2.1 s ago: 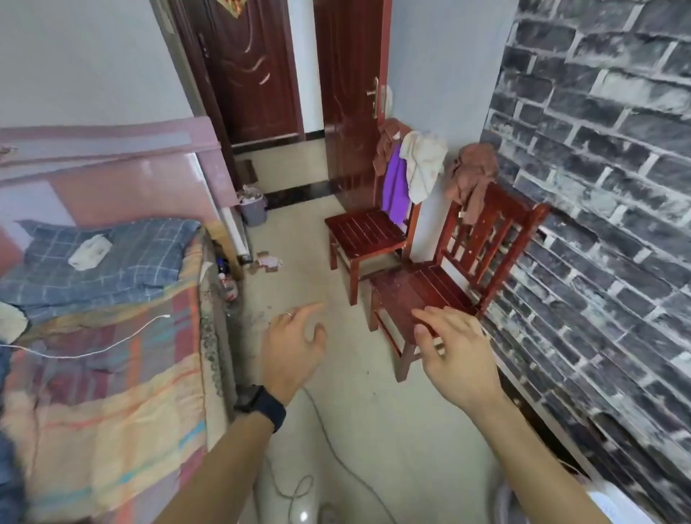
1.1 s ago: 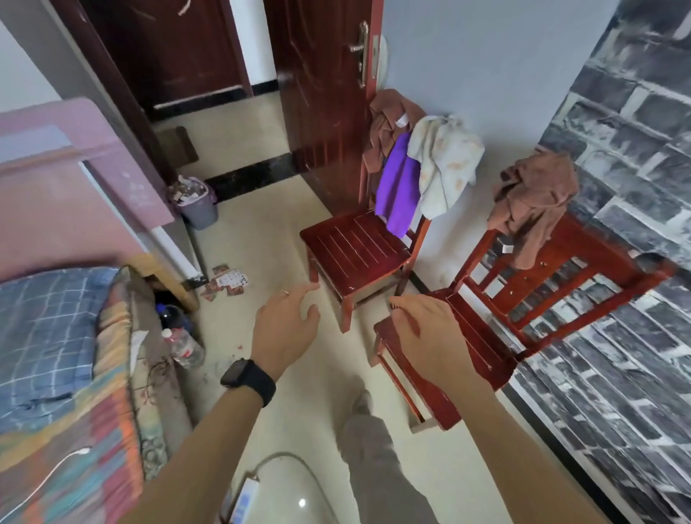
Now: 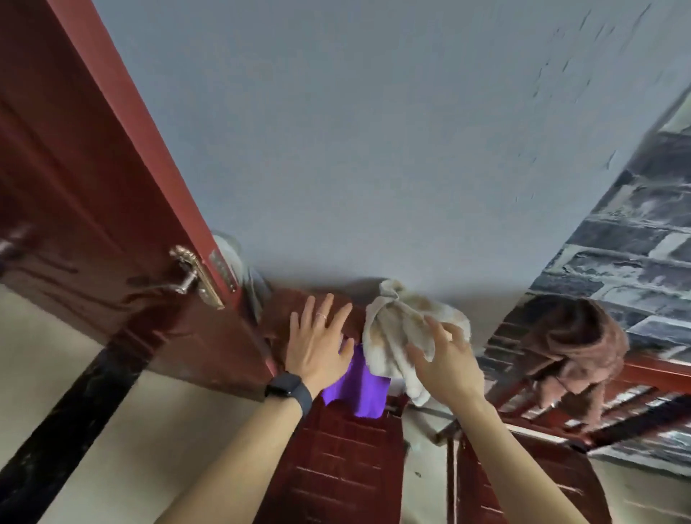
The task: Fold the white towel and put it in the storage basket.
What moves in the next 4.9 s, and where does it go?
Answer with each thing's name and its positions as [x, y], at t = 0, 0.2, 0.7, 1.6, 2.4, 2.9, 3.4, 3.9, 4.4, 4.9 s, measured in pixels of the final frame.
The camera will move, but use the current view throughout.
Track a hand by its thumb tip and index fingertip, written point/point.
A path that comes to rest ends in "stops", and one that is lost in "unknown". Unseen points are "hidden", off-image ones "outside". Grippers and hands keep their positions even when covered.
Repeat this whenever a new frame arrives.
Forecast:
white towel with orange leaf pattern: [405, 330] [409, 330] [431, 348] outside [296, 491] [295, 480] [300, 496] [344, 496] outside outside
left hand: [348, 346]/[344, 311] [340, 345]/[345, 318] [335, 328]/[340, 294] outside [290, 519]/[310, 495] [280, 508]/[301, 480] [279, 505]/[296, 486] [251, 476]/[254, 461] outside outside
right hand: [410, 346]/[423, 320] [410, 341]/[418, 329] [482, 340]/[481, 327] outside [322, 511]/[306, 523] [301, 523]/[300, 512] [322, 511]/[333, 501] outside outside outside

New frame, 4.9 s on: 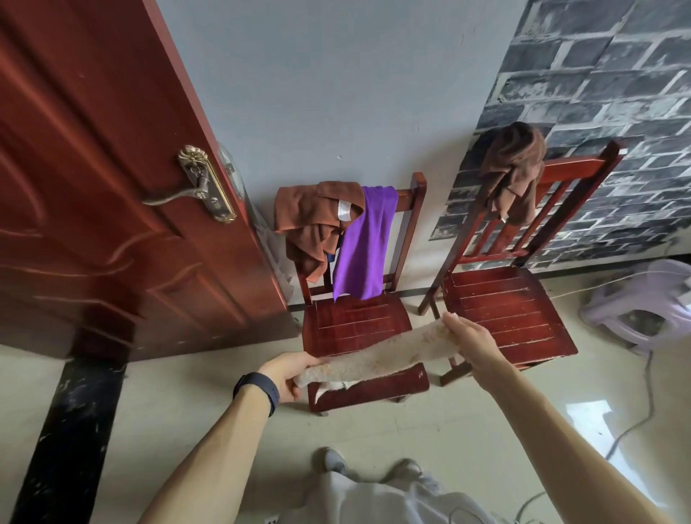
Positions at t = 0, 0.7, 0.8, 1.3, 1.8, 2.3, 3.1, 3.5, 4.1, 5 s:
white towel with orange leaf pattern: [380, 358] [367, 342] [375, 350] [398, 282] [389, 277] [366, 298] [370, 367] [364, 343] [361, 339] [360, 336]
left hand: [321, 366]/[320, 370] [303, 282]/[305, 280] [314, 280]/[314, 282] [321, 272]/[324, 260] [309, 235]/[306, 223] [305, 298]/[309, 274] [316, 339]/[311, 345] [315, 311]/[315, 320] [323, 380]/[317, 384] [321, 372]/[318, 375]
right hand: [441, 313]/[436, 324] [418, 352]/[422, 363] [433, 327]/[427, 334] [481, 258]/[486, 263] [474, 239]/[474, 232] [448, 275]/[444, 262] [434, 320]/[437, 328] [409, 304]/[409, 305] [411, 374]/[421, 375] [411, 365]/[410, 368]

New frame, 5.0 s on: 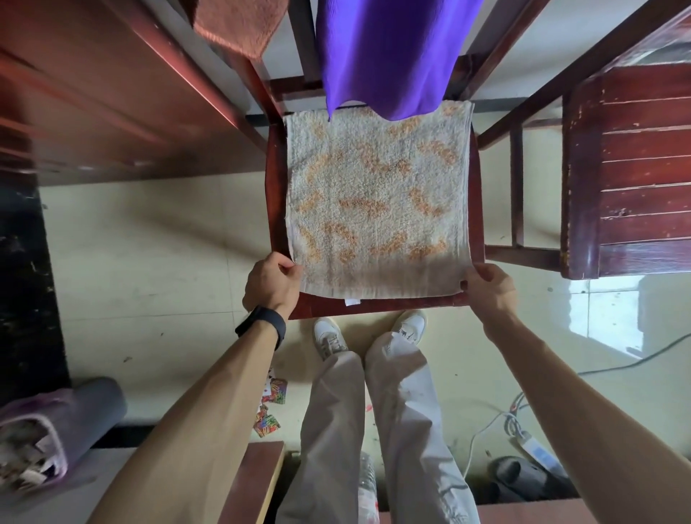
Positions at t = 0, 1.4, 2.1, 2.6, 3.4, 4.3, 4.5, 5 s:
white towel with orange leaf pattern: [378, 203] [378, 203] [381, 202] [381, 203] [417, 296] [467, 394] [460, 429] [399, 376]
left hand: [297, 263]/[292, 267] [291, 281]/[293, 286] [314, 281]/[306, 289] [315, 284]/[309, 296] [211, 291]/[193, 270] unknown
right hand: [467, 268]/[462, 270] [463, 281]/[465, 286] [473, 267]/[478, 268] [472, 267]/[478, 275] [653, 281]/[648, 267] outside outside outside

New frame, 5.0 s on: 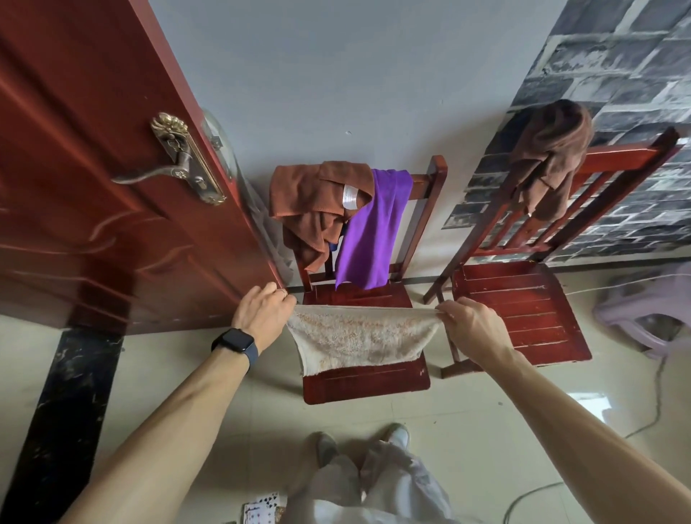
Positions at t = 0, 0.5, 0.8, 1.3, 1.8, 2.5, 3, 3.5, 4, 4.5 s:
white towel with orange leaf pattern: [362, 336] [362, 299] [355, 343] [355, 352] [354, 347] [355, 344] [356, 342] [373, 344] stops
left hand: [266, 316]/[278, 316] [285, 314]/[291, 313] [290, 386]/[297, 382] [311, 375]/[308, 374] [312, 324]/[308, 335] [317, 328]/[308, 319] [351, 348]/[343, 326] [347, 371]/[350, 357] [352, 386]/[345, 395] [351, 393]/[345, 395]
right hand: [442, 312]/[440, 308] [432, 312]/[431, 307] [423, 383]/[421, 377] [408, 376]/[409, 377] [398, 321]/[402, 326] [393, 322]/[401, 320] [361, 350]/[372, 328] [376, 334]/[363, 314] [400, 383]/[406, 390] [391, 385]/[395, 399]

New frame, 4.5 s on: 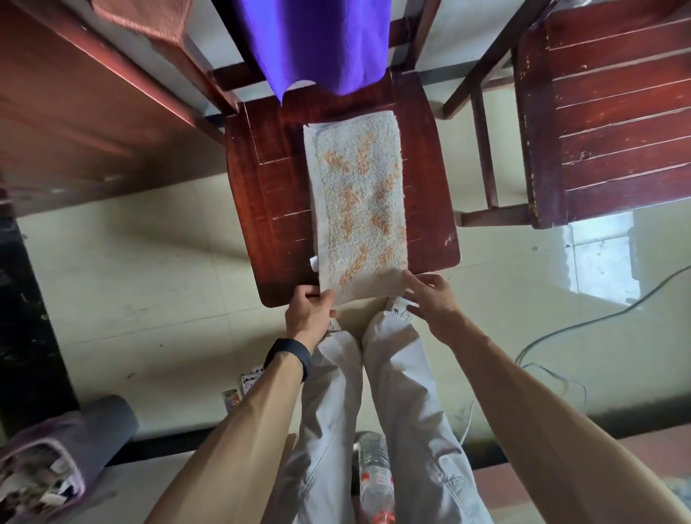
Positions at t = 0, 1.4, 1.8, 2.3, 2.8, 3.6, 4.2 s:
white towel with orange leaf pattern: [357, 207] [370, 217] [369, 209] [369, 207] [368, 204] [370, 204] [375, 203]
left hand: [332, 289]/[323, 291] [331, 181]/[327, 203] [325, 167]/[319, 194] [324, 162]/[310, 184] [369, 217]/[364, 185] [340, 199]/[310, 171] [347, 201]/[334, 198]
right hand: [399, 272]/[405, 289] [413, 175]/[414, 198] [409, 160]/[412, 182] [405, 154]/[416, 174] [380, 209]/[383, 180] [412, 197]/[428, 189] [408, 210]/[415, 203]

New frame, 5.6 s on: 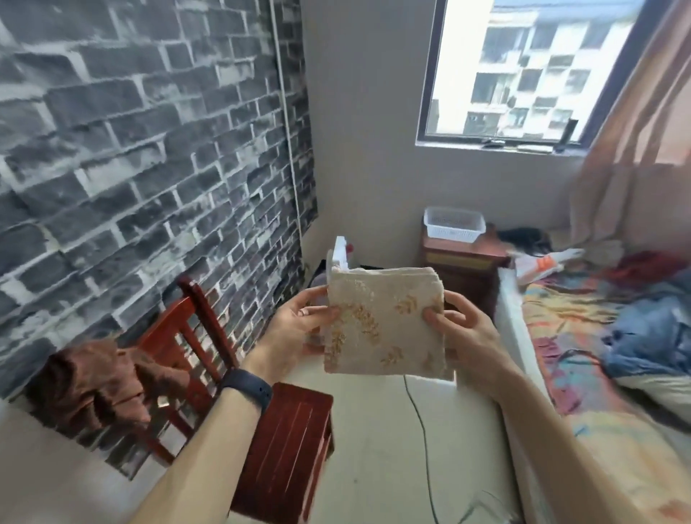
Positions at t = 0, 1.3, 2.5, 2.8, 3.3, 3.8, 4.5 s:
white towel with orange leaf pattern: [385, 322] [443, 194] [446, 221] [444, 223] stops
left hand: [340, 311]/[337, 291] [426, 186]/[425, 184] [436, 211]/[431, 214] [436, 214]/[433, 215] [435, 226]/[438, 220] stops
right hand: [423, 312]/[426, 295] [462, 191]/[462, 187] [457, 221]/[457, 223] [454, 225]/[456, 229] [453, 226]/[454, 220] [447, 233]/[447, 223] [448, 229]/[448, 225]

